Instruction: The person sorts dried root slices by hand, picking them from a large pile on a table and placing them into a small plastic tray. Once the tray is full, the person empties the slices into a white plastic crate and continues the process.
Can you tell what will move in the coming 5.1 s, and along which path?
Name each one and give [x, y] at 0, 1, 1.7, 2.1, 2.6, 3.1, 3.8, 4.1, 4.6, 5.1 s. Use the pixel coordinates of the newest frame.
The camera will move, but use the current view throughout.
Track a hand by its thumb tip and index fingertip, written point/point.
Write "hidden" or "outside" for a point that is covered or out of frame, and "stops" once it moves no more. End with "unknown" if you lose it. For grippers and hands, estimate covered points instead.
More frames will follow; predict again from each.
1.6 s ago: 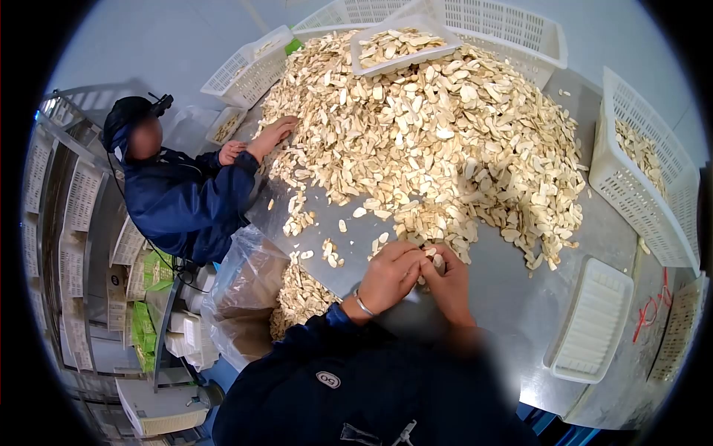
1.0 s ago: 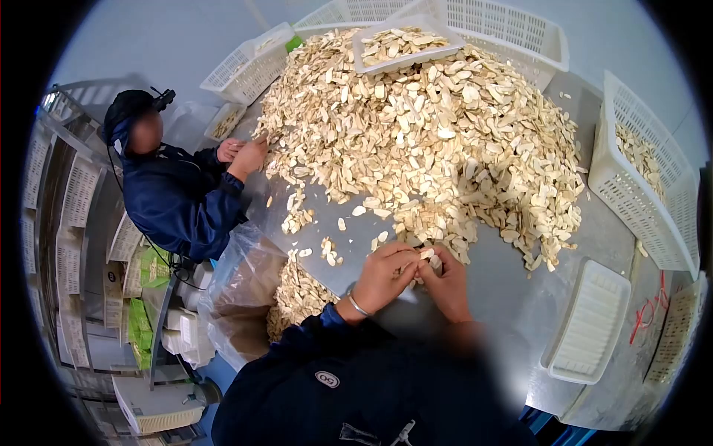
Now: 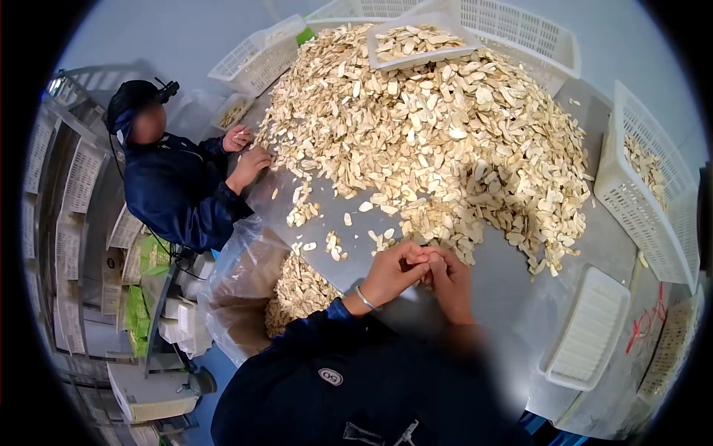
oval dried root slice: hidden [416, 249] [421, 252] [421, 254] [420, 260] [390, 256] hidden hidden hidden hidden
left hand: [427, 266]/[426, 259] [412, 248]/[414, 243] [415, 263]/[418, 256] [415, 266]/[418, 260] [410, 261]/[417, 250] [386, 259]/[391, 249] [392, 252]/[394, 242] [383, 248]/[384, 243] [354, 242]/[358, 233] [363, 241]/[367, 235]
right hand: [433, 254]/[424, 251] [421, 262]/[424, 253] [422, 262]/[423, 257] [422, 263]/[422, 257] [427, 262]/[420, 255] [432, 260]/[421, 256] stops

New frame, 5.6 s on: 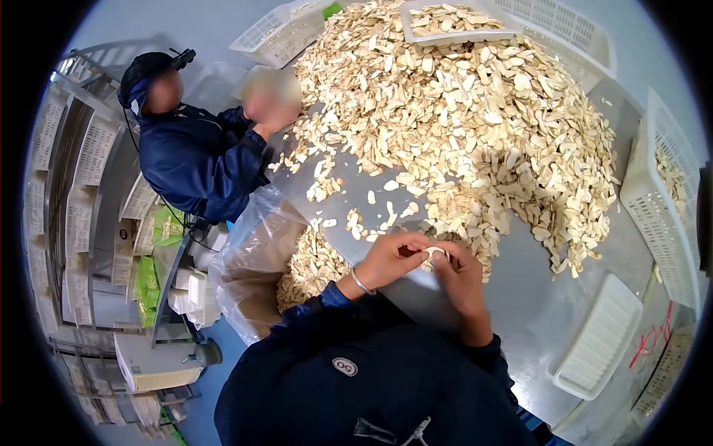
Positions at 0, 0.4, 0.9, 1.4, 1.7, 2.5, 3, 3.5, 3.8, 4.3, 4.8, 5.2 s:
handful of dried root slices: hidden hidden hidden [452, 272] [453, 269] [453, 268] [454, 269] [462, 264] [482, 264] [477, 264] stops
left hand: [426, 256]/[430, 245] [422, 255]/[425, 246] [362, 234]/[364, 225] [371, 240]/[374, 229] [403, 256]/[405, 240] [382, 249]/[383, 240] [372, 237]/[373, 231] [388, 245]/[389, 233] [432, 267]/[433, 242] [412, 248]/[416, 239] [409, 251]/[413, 245] [430, 255]/[424, 248]
right hand: [437, 254]/[434, 249] [431, 256]/[433, 252] [434, 260]/[433, 256] [458, 246]/[452, 240] [457, 246]/[450, 241] [456, 246]/[450, 241] [457, 246]/[451, 241] [466, 246]/[462, 233] [486, 242]/[483, 237] [481, 241]/[476, 237] stops

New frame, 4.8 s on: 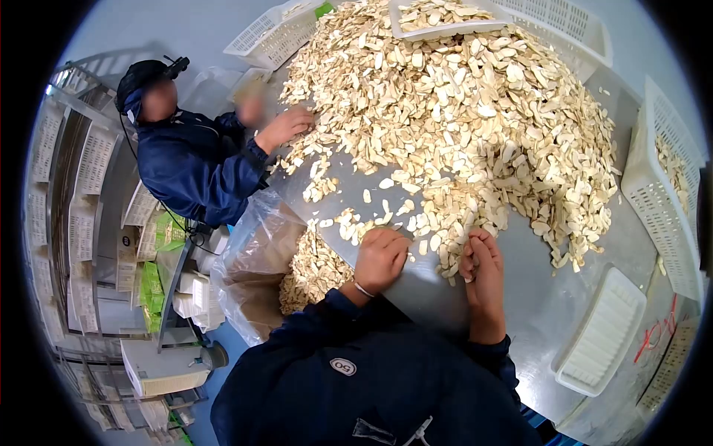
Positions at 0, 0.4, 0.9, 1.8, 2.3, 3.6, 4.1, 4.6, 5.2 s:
small cluster of dried root slices: [354, 227] [354, 227] [354, 227] [354, 227] [354, 227] [354, 227] [386, 236] [371, 225] [356, 228]
left hand: [405, 249]/[408, 243] [425, 252]/[420, 246] [429, 236]/[430, 224] [427, 234]/[428, 228] [436, 250]/[440, 236] [419, 235]/[422, 224] [372, 212]/[377, 206] [390, 228]/[389, 219] [416, 242]/[415, 227]
right hand: [473, 239]/[471, 233] [475, 238]/[471, 234] [473, 239]/[470, 234] [450, 247]/[450, 239] [447, 249]/[454, 237] [448, 249]/[447, 235] [439, 250]/[437, 246] [458, 242]/[452, 242] [459, 243]/[452, 242]

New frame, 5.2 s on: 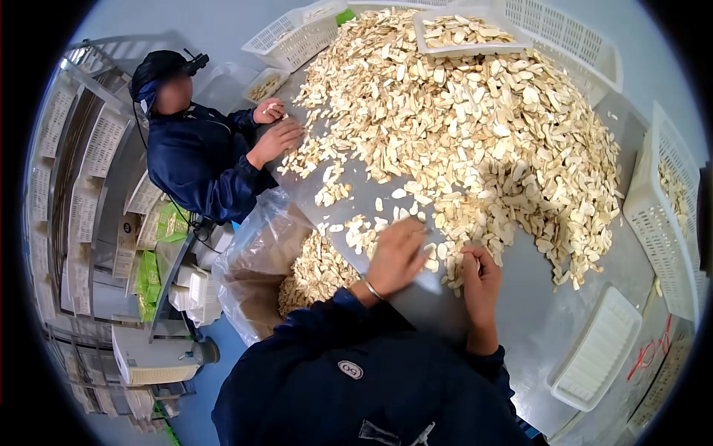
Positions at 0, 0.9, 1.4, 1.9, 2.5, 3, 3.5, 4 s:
small cluster of dried root slices: [370, 234] [323, 259] hidden hidden hidden hidden hidden hidden
left hand: [426, 252]/[427, 237] [337, 229]/[336, 225] [386, 249]/[386, 244] [473, 277]/[477, 272] [449, 260]/[445, 253] [440, 268]/[435, 256] [439, 270]/[440, 252] [438, 269]/[440, 246]
right hand: [468, 256]/[461, 254] [467, 257]/[462, 255] [510, 256]/[509, 247] [515, 253]/[512, 248] [475, 261]/[472, 253] [455, 264]/[448, 259] stops

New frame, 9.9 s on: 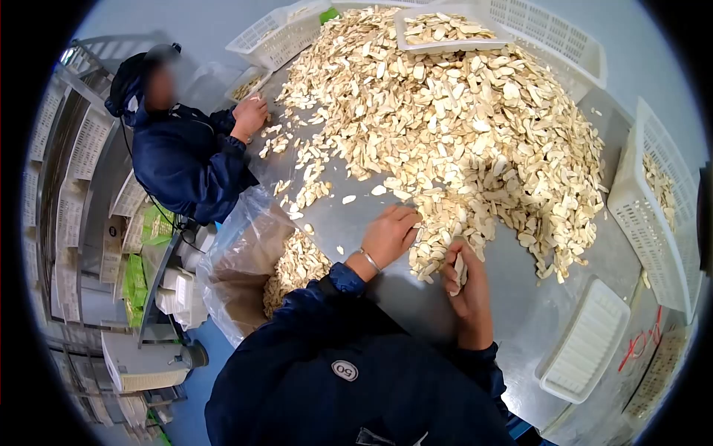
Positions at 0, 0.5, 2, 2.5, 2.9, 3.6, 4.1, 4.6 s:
handful of dried root slices: [458, 272] [449, 273] [451, 278] [451, 284] [447, 285] [449, 287] [459, 282] [455, 285]
small pale root slice: hidden hidden [429, 246] [392, 234] [388, 233] hidden hidden hidden
left hand: [415, 228]/[419, 218] [419, 229]/[424, 225] [430, 250]/[433, 237] [394, 239]/[398, 227] [383, 238]/[386, 230] [409, 236]/[410, 232] [422, 274]/[427, 261] [410, 260]/[416, 250]
right hand: [466, 247]/[454, 248] [459, 245]/[443, 243] [456, 253]/[452, 240] [454, 254]/[453, 248] [451, 255]/[448, 250] [452, 255]/[449, 250] [472, 250]/[467, 247] [466, 251]/[462, 248]

